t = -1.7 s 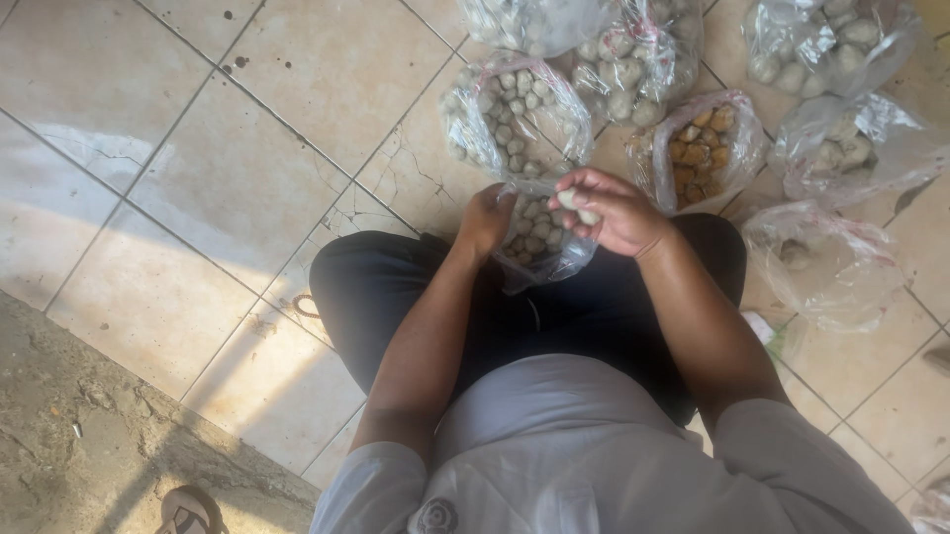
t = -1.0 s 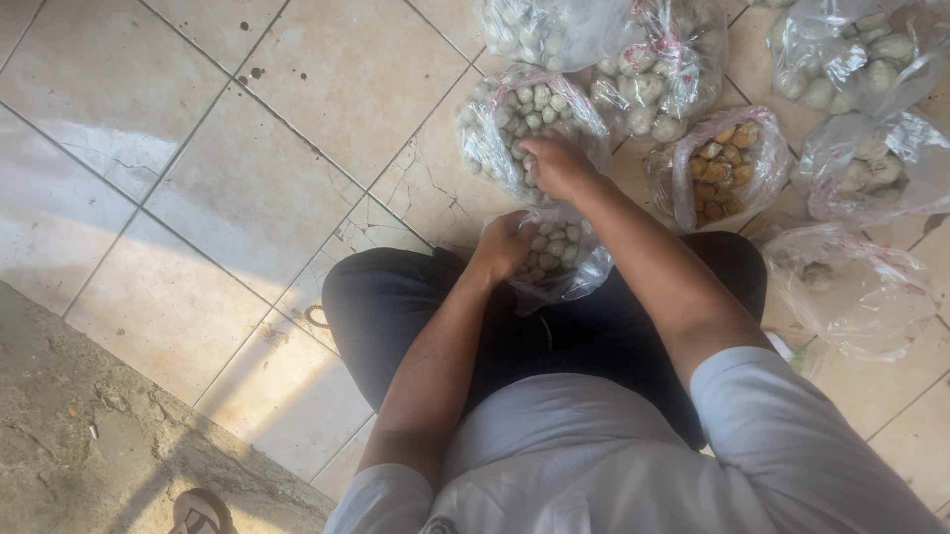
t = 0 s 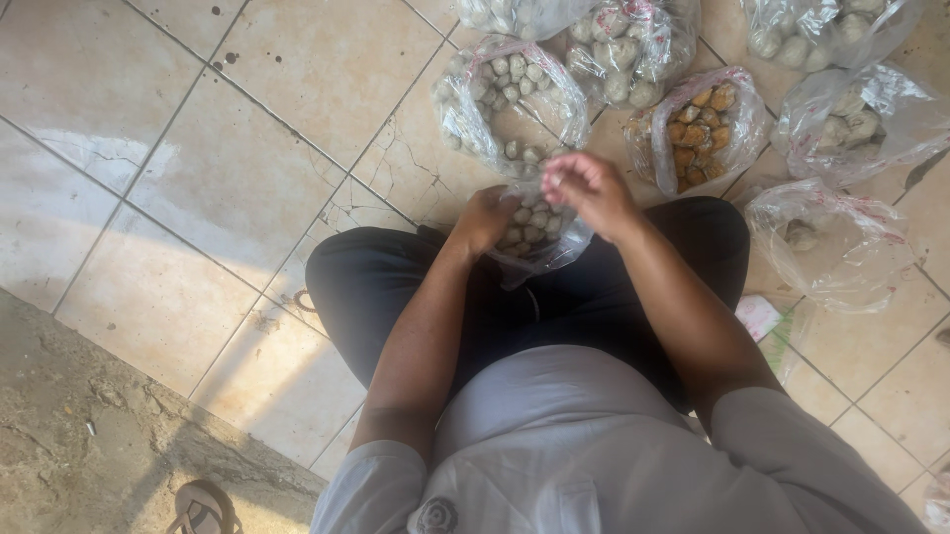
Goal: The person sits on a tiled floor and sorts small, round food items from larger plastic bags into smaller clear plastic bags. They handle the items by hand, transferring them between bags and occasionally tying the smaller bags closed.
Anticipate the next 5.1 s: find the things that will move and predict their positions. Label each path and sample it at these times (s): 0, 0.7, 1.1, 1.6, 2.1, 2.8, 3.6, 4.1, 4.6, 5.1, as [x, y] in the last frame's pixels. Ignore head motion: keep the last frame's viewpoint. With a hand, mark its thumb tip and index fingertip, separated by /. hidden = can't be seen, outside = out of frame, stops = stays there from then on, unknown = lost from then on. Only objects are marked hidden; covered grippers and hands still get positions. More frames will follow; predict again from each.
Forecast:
handful of small grey balls: hidden [543, 134] [547, 236] hidden hidden hidden hidden hidden hidden hidden
left hand: [518, 204]/[520, 203] [528, 220]/[526, 209] [506, 188]/[515, 187] [535, 225]/[530, 229] [536, 226]/[532, 226] [531, 213]/[528, 210] [514, 187]/[517, 184] [519, 189]/[522, 185] [516, 187]/[519, 186] [513, 183]/[521, 185]
right hand: [548, 183]/[543, 171] [539, 132]/[534, 126] [546, 224]/[534, 219] [536, 133]/[535, 126] [524, 138]/[517, 117] [557, 126]/[547, 127] [562, 142]/[564, 127] [526, 127]/[520, 101] [535, 131]/[532, 120] [536, 219]/[534, 196]

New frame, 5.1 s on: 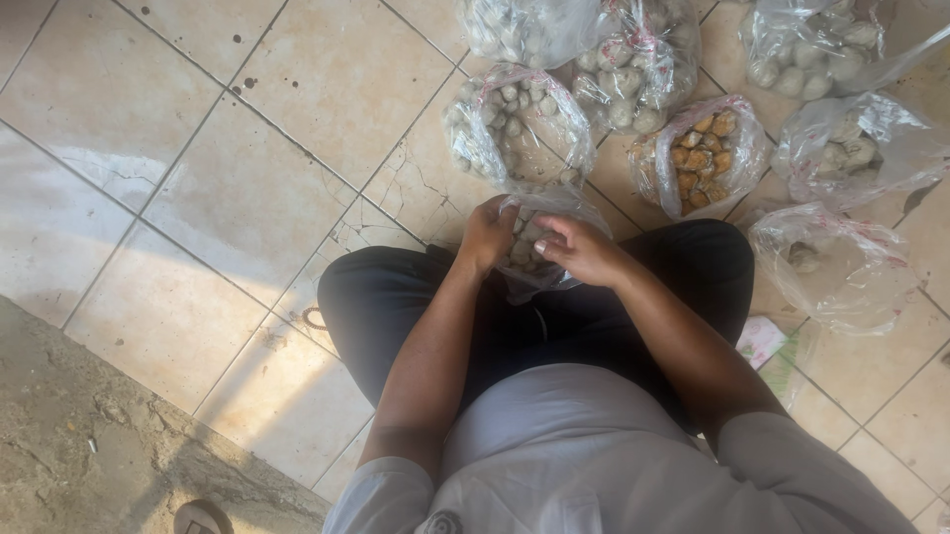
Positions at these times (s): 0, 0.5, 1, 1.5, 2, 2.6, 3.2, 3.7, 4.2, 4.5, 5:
left hand: [514, 203]/[522, 205] [528, 223]/[526, 219] [515, 202]/[519, 200] stops
right hand: [537, 238]/[534, 216] [510, 160]/[506, 154] [517, 147]/[511, 133] [527, 240]/[521, 225] [530, 127]/[526, 92] [544, 157]/[542, 140] [537, 246]/[531, 217] [510, 148]/[502, 139] [564, 204]/[552, 199] [543, 197]/[538, 189] [516, 150]/[504, 143]

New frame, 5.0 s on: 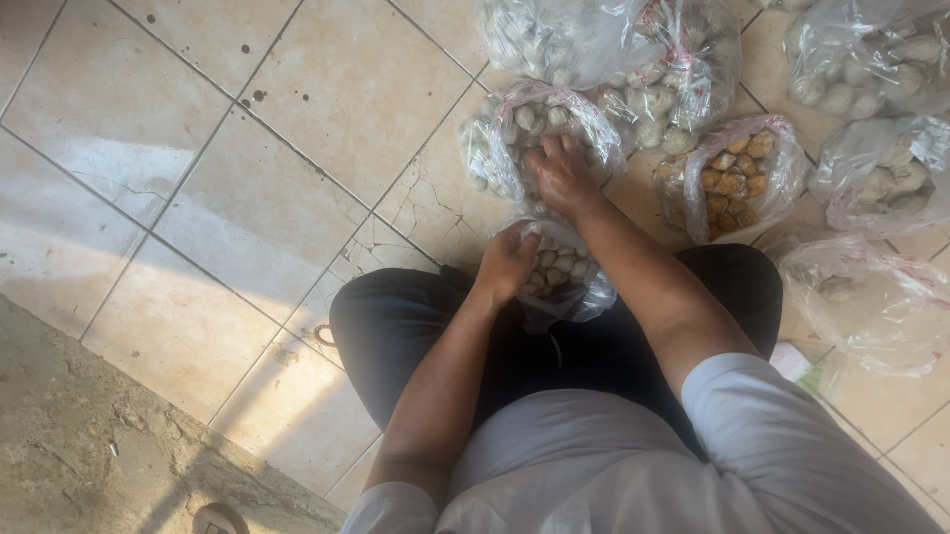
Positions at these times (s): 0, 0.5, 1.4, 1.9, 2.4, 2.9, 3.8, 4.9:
right hand: [541, 164]/[529, 156] [565, 258]/[552, 243] [549, 157]/[545, 140] [553, 281]/[549, 252] [538, 146]/[532, 132] [570, 158]/[565, 148] [526, 133]/[532, 95] [605, 280]/[616, 249]

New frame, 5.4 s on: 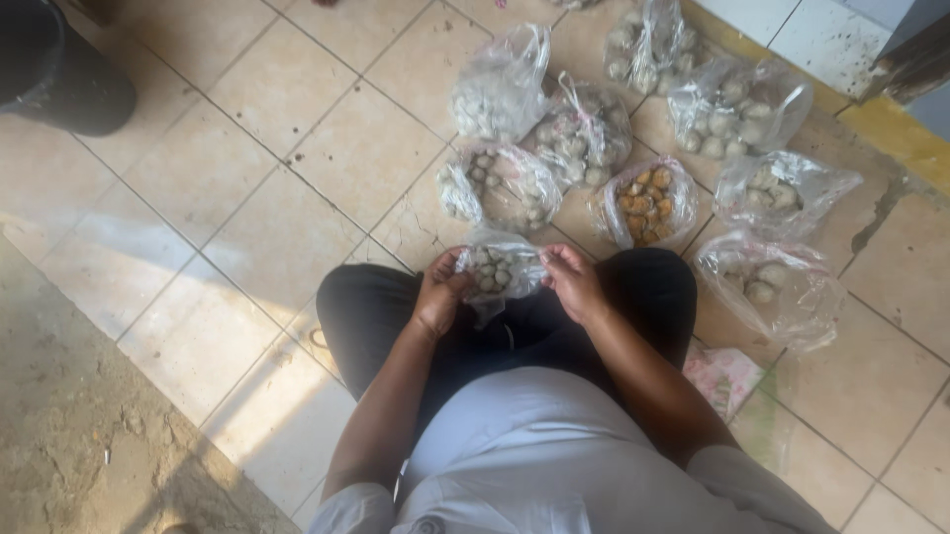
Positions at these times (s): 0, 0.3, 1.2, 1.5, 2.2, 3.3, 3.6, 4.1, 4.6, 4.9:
clear plastic bag of small grey balls: [500, 271] [503, 272] [524, 225] [507, 235] [461, 246] [472, 245] [488, 233] [493, 234] [473, 236] [473, 236]
tied red-printed bag of large grey balls: [583, 133] [583, 133] [583, 133] [583, 133] [574, 139] [592, 157] [590, 157] [666, 240] [481, 294] [518, 277]
left hand: [473, 277]/[475, 259] [473, 284]/[475, 259] [478, 300]/[486, 281] [457, 278]/[459, 251] [462, 324]/[465, 302] [462, 302]/[463, 280] [462, 297]/[463, 272] [471, 275]/[460, 235] [426, 288]/[410, 249] [486, 296]/[472, 244]
right hand: [545, 265]/[542, 266] [554, 265]/[553, 257] [538, 312]/[546, 284] [582, 285]/[589, 276] [572, 155]/[590, 121] [619, 114]/[617, 110] [619, 119]/[615, 120] [714, 209]/[714, 203] [527, 234]/[511, 237] [543, 236]/[525, 232]

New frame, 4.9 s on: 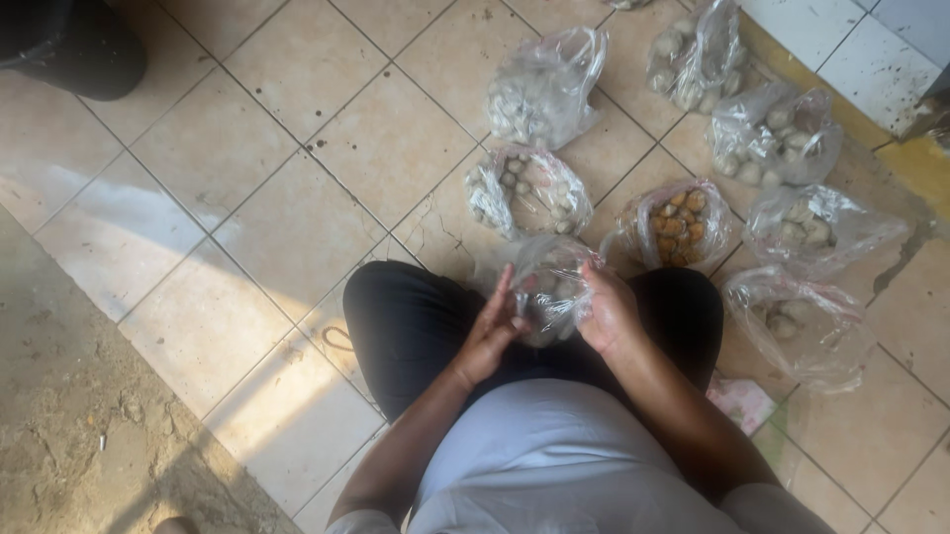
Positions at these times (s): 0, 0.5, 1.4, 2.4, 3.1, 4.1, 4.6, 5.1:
clear plastic bag of small grey balls: [537, 277] [537, 277] [541, 262] [518, 263] [530, 259] [525, 255] [517, 264] [528, 257]
tied red-printed bag of large grey balls: [549, 297] [556, 266] [545, 262] hidden hidden hidden hidden hidden
left hand: [522, 322]/[509, 263] [519, 303]/[519, 246] [472, 294]/[480, 255] [515, 267]/[513, 237] [506, 244]/[501, 245] [501, 246]/[507, 243] [476, 288]/[481, 274] [512, 301]/[506, 290]
right hand: [586, 259]/[565, 253] [544, 272]/[535, 263] [579, 248]/[610, 211] [559, 283]/[565, 280] [538, 282]/[536, 252] [515, 281]/[521, 245] [525, 274]/[524, 265] [510, 260]/[500, 244]

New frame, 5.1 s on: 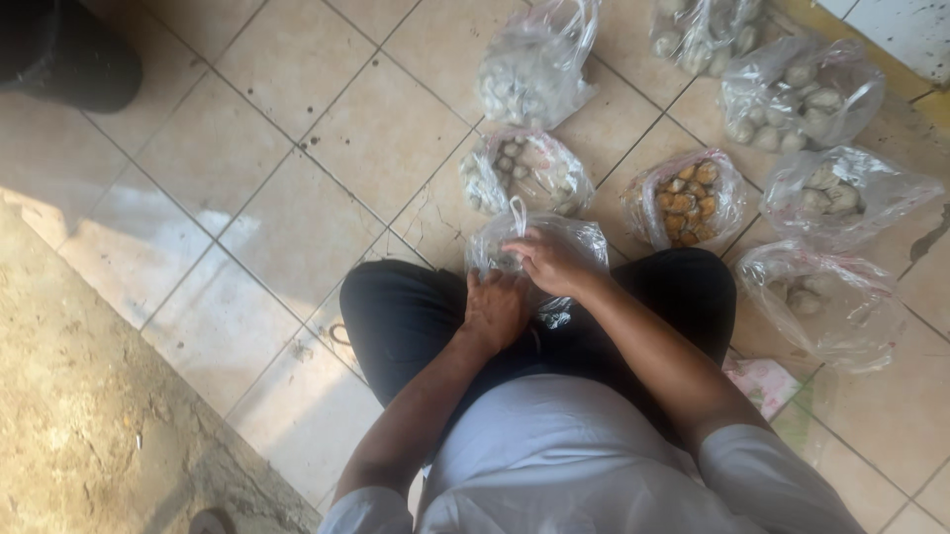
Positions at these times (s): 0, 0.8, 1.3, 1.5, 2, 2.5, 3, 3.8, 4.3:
clear plastic bag of small grey balls: [537, 264] [536, 260] [527, 257] [529, 267] [533, 259] [542, 256] [541, 262] [509, 267] [465, 213]
left hand: [526, 304]/[521, 292] [545, 332]/[550, 316] [522, 271]/[536, 263] [531, 271]/[546, 267] [532, 285]/[519, 237] [519, 282]/[527, 247] [483, 279]/[469, 239] [537, 265]/[542, 267] [412, 163]/[428, 151]
right hand: [522, 261]/[510, 245] [544, 255]/[548, 249] [536, 280]/[533, 281] [532, 291]/[530, 290] [535, 279]/[529, 279] [559, 280]/[560, 282] [586, 257]/[606, 230] [611, 231]/[617, 213] [611, 213]/[626, 194]

